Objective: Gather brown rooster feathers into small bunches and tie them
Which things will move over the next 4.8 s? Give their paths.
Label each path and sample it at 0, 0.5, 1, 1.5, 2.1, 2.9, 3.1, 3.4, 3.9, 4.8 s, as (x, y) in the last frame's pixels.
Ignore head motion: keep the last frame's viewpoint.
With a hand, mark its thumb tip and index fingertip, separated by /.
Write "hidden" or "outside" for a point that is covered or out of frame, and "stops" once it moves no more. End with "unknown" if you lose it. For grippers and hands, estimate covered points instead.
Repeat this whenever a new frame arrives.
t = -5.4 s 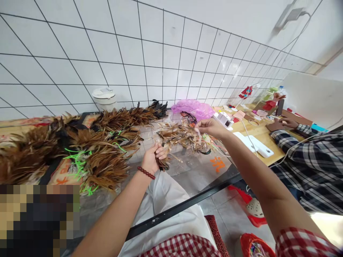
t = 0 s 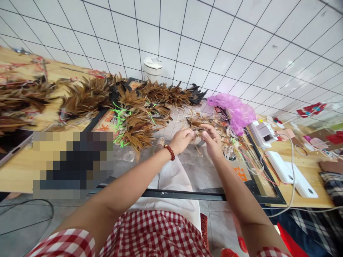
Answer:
small bunch of brown feathers: (191, 138) (189, 139) (186, 142) (194, 140) (195, 142) (186, 146) stops
left hand: (194, 132)/(194, 140) (192, 129)/(192, 137) (196, 133)/(195, 135) (201, 142)/(197, 146) (199, 143)/(197, 149) (199, 134)/(197, 135) (198, 134)/(196, 134) (198, 135)/(196, 134) stops
right hand: (201, 133)/(197, 128) (194, 135)/(196, 137) (199, 132)/(199, 134) (201, 134)/(202, 133) (199, 139)/(197, 137) (196, 138)/(198, 135) (196, 138)/(198, 135) (196, 136)/(197, 134) (195, 135)/(198, 126) (196, 138)/(194, 136)

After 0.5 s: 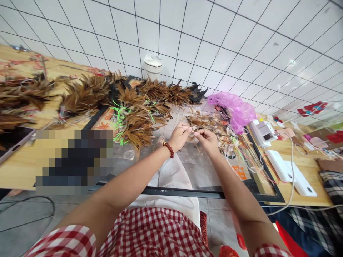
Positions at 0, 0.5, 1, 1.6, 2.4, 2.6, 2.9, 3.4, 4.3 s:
small bunch of brown feathers: (189, 137) (186, 141) (194, 138) (195, 140) (186, 144) stops
left hand: (192, 128)/(192, 135) (197, 131)/(195, 134) (201, 140)/(197, 144) (199, 141)/(197, 147) (199, 133)/(197, 134) (198, 133)/(196, 132) (198, 134)/(196, 133) stops
right hand: (194, 133)/(196, 136) (199, 131)/(199, 132) (201, 133)/(202, 131) (199, 137)/(197, 135) (197, 137)/(198, 134) (196, 136)/(198, 134) (196, 135)/(197, 132) (195, 134)/(198, 125) (196, 136)/(195, 134)

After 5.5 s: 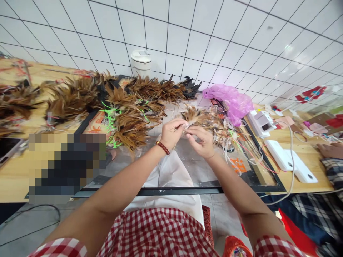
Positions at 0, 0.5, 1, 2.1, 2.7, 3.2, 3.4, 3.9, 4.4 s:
small bunch of brown feathers: (190, 117) (190, 121) (189, 126) (192, 118) (149, 110) (157, 112) stops
left hand: (187, 124)/(190, 126) (187, 127)/(191, 127) (183, 124)/(182, 126) (189, 133)/(183, 125) unknown
right hand: (188, 136)/(185, 133) (192, 129)/(191, 129) (197, 124)/(197, 128) (193, 126)/(196, 126) (150, 106)/(152, 108) (189, 134)/(184, 131) (199, 129)/(196, 123) (186, 133)/(184, 132) (185, 130)/(185, 133)

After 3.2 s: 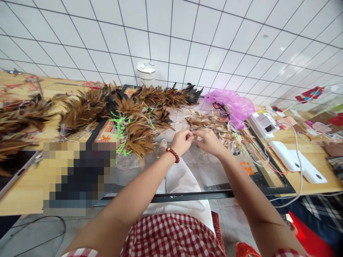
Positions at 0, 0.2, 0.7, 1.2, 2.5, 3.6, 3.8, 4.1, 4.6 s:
looped white cord: (240, 156) (240, 156) (240, 156) (240, 156) (241, 156) (248, 153) (250, 153) (250, 151) (252, 149)
left hand: (192, 137)/(193, 138) (188, 131)/(189, 131) (189, 130)/(188, 129) (193, 131)/(191, 131) (193, 128)/(189, 131) stops
right hand: (195, 139)/(190, 136) (204, 134)/(200, 128) (191, 138)/(189, 137) (192, 135)/(191, 138) (245, 125)/(244, 127) unknown

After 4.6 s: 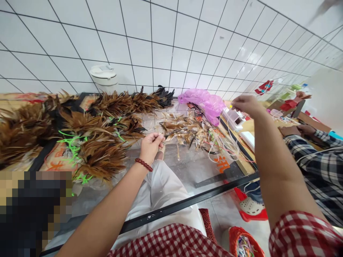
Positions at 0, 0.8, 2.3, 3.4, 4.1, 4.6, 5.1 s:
pink plastic bag: (204, 102) (204, 102) (204, 102) (197, 80) (193, 64) (195, 43) (190, 32)
looped white cord: (225, 146) (226, 149) (216, 148) (213, 147) stops
left hand: (165, 134)/(162, 137) (165, 135)/(162, 137) (167, 135)/(164, 138) (164, 136)/(164, 139) (169, 94)/(168, 95) (160, 68)/(162, 68) (160, 64)/(158, 64)
right hand: (231, 105)/(231, 106) (240, 123)/(241, 124) (220, 133)/(216, 128) (208, 78)/(211, 76) (218, 91)/(220, 91) (218, 81)/(217, 79) (212, 94)/(221, 51)

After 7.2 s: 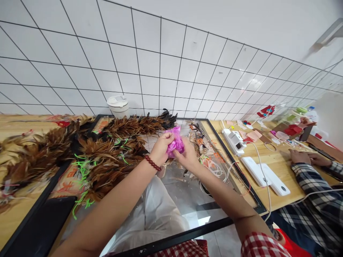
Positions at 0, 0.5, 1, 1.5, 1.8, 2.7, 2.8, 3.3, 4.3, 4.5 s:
pink plastic bag: (175, 142) (212, 115) (214, 119) stops
left hand: (176, 135)/(174, 138) (166, 164)/(166, 171) (159, 165)/(161, 171) (160, 165)/(161, 173) stops
right hand: (174, 150)/(173, 143) (210, 120)/(216, 118) (199, 123)/(201, 124) (191, 121)/(194, 121) (192, 116)/(193, 118) (191, 121)/(192, 122) (192, 119)/(193, 120) (191, 130)/(190, 130) (199, 124)/(198, 125) (205, 118)/(205, 118)

